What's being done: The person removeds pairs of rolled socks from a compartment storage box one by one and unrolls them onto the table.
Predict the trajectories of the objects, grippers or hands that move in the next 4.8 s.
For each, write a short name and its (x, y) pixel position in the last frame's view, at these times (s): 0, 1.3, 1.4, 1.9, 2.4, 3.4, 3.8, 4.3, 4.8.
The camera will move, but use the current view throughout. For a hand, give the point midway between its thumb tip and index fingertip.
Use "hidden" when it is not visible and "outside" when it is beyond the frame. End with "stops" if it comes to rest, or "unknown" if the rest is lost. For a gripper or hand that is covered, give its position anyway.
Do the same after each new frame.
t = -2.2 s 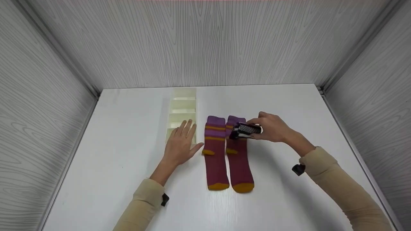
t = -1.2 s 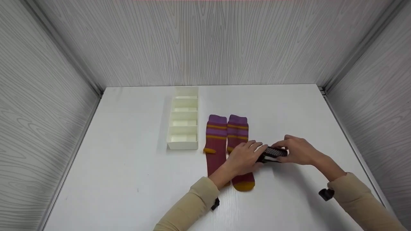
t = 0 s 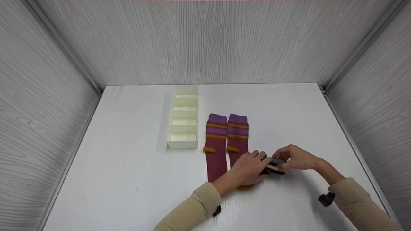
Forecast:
black and white striped sock: (274, 166) (272, 161) (272, 161) (273, 165) (272, 164) (271, 160) (271, 160) (271, 158) (270, 157)
black and white striped sock: (274, 166) (272, 161) (272, 161) (273, 165) (272, 164) (271, 160) (271, 160) (271, 158) (270, 157)
left hand: (265, 163) (262, 155) (261, 156) (261, 157) (260, 154) (260, 147) (261, 143) (259, 140) (256, 140)
right hand: (271, 161) (270, 157) (271, 157) (270, 158) (270, 157) (269, 146) (270, 145) (267, 146) (266, 142)

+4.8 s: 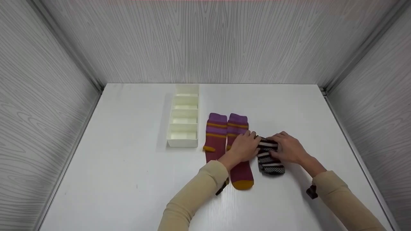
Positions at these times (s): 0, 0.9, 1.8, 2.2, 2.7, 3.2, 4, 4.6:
right hand: (266, 142) (264, 141) (265, 136) (263, 136) (264, 136) (263, 135) (261, 124) (261, 124)

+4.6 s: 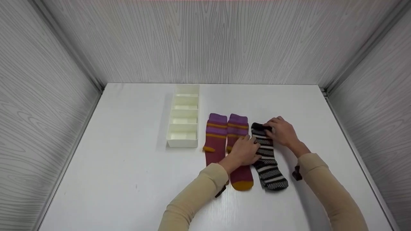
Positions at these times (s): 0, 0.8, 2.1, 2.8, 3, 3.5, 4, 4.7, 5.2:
black and white striped sock: (266, 157) (266, 156) (265, 154) (265, 154) (265, 154) (270, 154) (281, 154) (286, 154) (288, 155)
black and white striped sock: (265, 157) (265, 156) (262, 154) (261, 151) stops
left hand: (256, 147) (256, 147) (269, 182) (267, 179) (266, 179) (273, 179) (283, 180) (288, 181) (290, 183)
right hand: (262, 125) (264, 120) (262, 124) (261, 122) (261, 122) (270, 118) (279, 116) (284, 117) (283, 117)

